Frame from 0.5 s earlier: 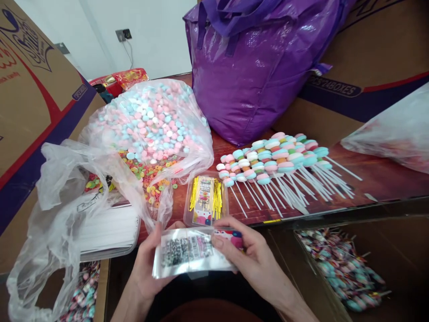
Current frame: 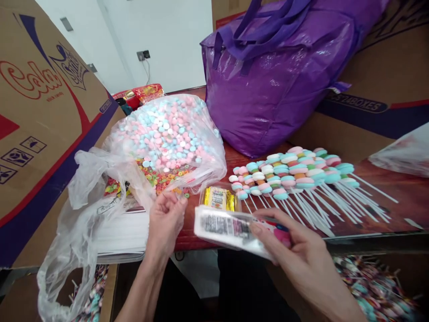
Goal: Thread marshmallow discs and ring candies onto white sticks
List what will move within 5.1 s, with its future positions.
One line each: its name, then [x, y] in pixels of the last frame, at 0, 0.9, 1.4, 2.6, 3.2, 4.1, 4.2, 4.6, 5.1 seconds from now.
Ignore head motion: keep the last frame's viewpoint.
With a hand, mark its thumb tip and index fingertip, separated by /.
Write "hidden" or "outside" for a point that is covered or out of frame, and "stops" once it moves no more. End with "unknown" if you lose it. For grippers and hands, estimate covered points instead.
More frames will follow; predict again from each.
stack of printed clear wrappers: [238, 232] [232, 184] hidden [183, 178] [185, 173] [193, 180] [194, 181] [192, 179] [195, 174]
clear tray of gold twist ties: [219, 200] [219, 200] [219, 200] [219, 212] [215, 175] [218, 175] stops
printed clear candy wrapper: [219, 199] [219, 199] [219, 199] [219, 199] [219, 199] [219, 199] [219, 168] [230, 164] [231, 192]
left hand: [184, 197]/[173, 205] [192, 164]/[197, 164] [189, 162]/[194, 163] [191, 171]/[185, 168] [192, 165]/[186, 162] [193, 176]/[186, 162] [195, 176]/[187, 161] [195, 169]/[183, 159] [224, 193]/[221, 194]
right hand: [249, 224]/[249, 219] [242, 181]/[243, 182] unknown

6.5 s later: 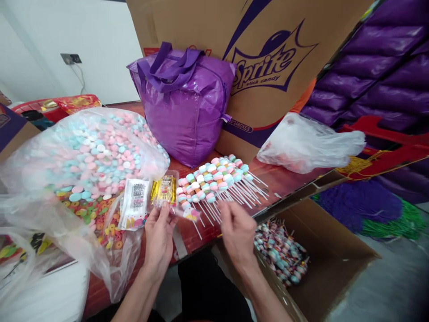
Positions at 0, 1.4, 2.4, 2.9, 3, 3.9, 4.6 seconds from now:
printed clear candy wrapper: [180, 211] [157, 208] [157, 206] [158, 208] stops
marshmallow and ring candy skewer: [184, 203] [188, 219] [188, 220] [184, 222] [180, 226] [175, 220] [171, 218]
left hand: [171, 203]/[168, 203] [148, 197]/[149, 202] [148, 199]/[148, 201] [145, 200]/[146, 200] unknown
right hand: [221, 204]/[218, 212] [211, 231]/[204, 232] [207, 234]/[202, 236] [204, 239]/[195, 237] [201, 240]/[194, 241] [187, 237]/[189, 252] [179, 232]/[181, 243]

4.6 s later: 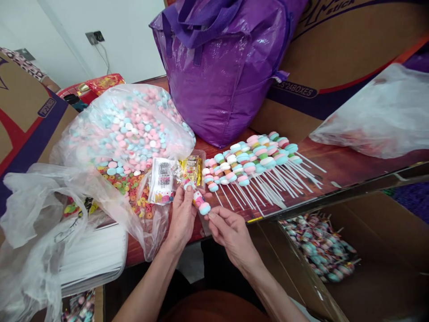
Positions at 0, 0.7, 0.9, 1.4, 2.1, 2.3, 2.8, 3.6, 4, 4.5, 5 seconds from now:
printed clear candy wrapper: [188, 186] [184, 187] [181, 192] [155, 193] [143, 191] [133, 190] [144, 190] [141, 187] [142, 186] [161, 182] [171, 181]
marshmallow and ring candy skewer: [197, 198] [185, 188] [181, 192] [156, 194] [144, 193] [135, 192] [145, 192] [142, 189] [143, 188] [161, 185] [170, 183]
printed clear candy wrapper: hidden hidden [188, 172] [188, 172] [188, 165] [154, 183] hidden hidden hidden [145, 202] [145, 202]
gold twist tie: hidden hidden hidden hidden hidden hidden hidden hidden hidden [174, 189] [168, 201]
left hand: [192, 184]/[195, 187] [192, 189]/[195, 189] [190, 196]/[196, 199] unknown
right hand: [207, 212]/[207, 222] [205, 213]/[204, 225] [199, 215]/[200, 231] [174, 209]/[176, 225] [187, 175]/[188, 179] [157, 189]/[158, 190] [196, 176]/[195, 179] [196, 174]/[197, 175] [195, 174]/[194, 173] [179, 187]/[179, 189] [173, 200]/[172, 206]

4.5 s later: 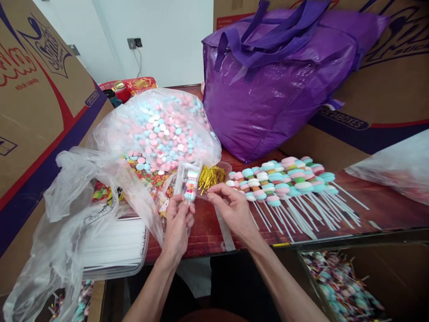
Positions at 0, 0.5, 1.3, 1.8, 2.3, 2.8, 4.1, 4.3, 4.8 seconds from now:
printed clear candy wrapper: [191, 185] [201, 186] [207, 195] [216, 196] [208, 190] [251, 218] hidden hidden hidden
marshmallow and ring candy skewer: [190, 188] [201, 188] [207, 197] [215, 198] [207, 193] [251, 220] hidden hidden hidden
gold twist tie: [204, 195] [196, 205] [204, 218] [209, 216] [206, 210] [247, 239] hidden hidden hidden
left hand: [191, 199]/[185, 200] [196, 201]/[193, 206] [202, 216]/[195, 221] [208, 213]/[204, 212] [209, 212]/[202, 210] unknown
right hand: [210, 193]/[208, 196] [201, 206]/[199, 212] [206, 214]/[210, 220] [213, 212]/[209, 217] [212, 215]/[203, 218] [257, 241]/[247, 250] [223, 178]/[213, 174] [217, 183]/[210, 176] [212, 176]/[208, 175]

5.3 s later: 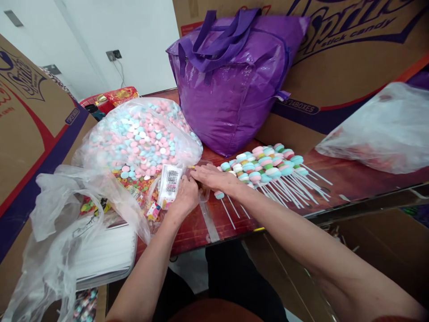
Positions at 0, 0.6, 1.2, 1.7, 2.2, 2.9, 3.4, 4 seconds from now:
printed clear candy wrapper: hidden hidden hidden [170, 186] [164, 194] [192, 219] [178, 212] [182, 200]
marshmallow and ring candy skewer: hidden hidden hidden [214, 187] [214, 187] [214, 187] [214, 187] [223, 209]
left hand: [199, 187]/[196, 178] [191, 181]/[192, 180] [189, 186]/[193, 174] [165, 194]/[163, 185] [165, 189]/[161, 189] [189, 209]/[191, 217] [165, 206]/[161, 206] [170, 197]/[170, 198]
right hand: [201, 183]/[195, 181] [197, 176]/[193, 178] [203, 169]/[191, 165] [196, 214]/[186, 218] [186, 210]/[181, 208] [211, 213]/[216, 231] [218, 206]/[220, 211] [248, 236]/[242, 234]

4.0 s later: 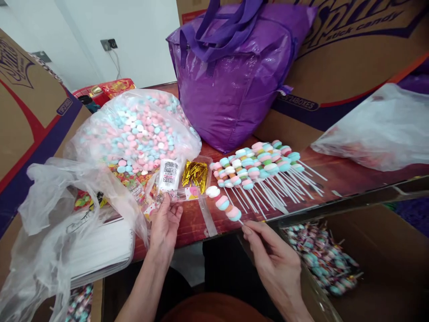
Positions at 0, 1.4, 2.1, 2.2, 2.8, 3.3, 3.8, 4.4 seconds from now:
marshmallow and ring candy skewer: [223, 203] [198, 211] [195, 211] [194, 211] [192, 209] [190, 208] [190, 206] [186, 209]
left hand: [169, 192]/[169, 193] [179, 190]/[178, 192] [184, 195]/[186, 196] [184, 194]/[187, 196] [182, 194]/[189, 200] [184, 194]/[188, 197] [176, 185]/[181, 188] [175, 189]/[181, 191]
right hand: [248, 230]/[241, 228] [224, 225]/[217, 229] [209, 229]/[209, 238] [209, 230]/[208, 239] [207, 227]/[205, 233] [205, 230]/[199, 235] [206, 224]/[202, 233] [199, 221]/[196, 228]

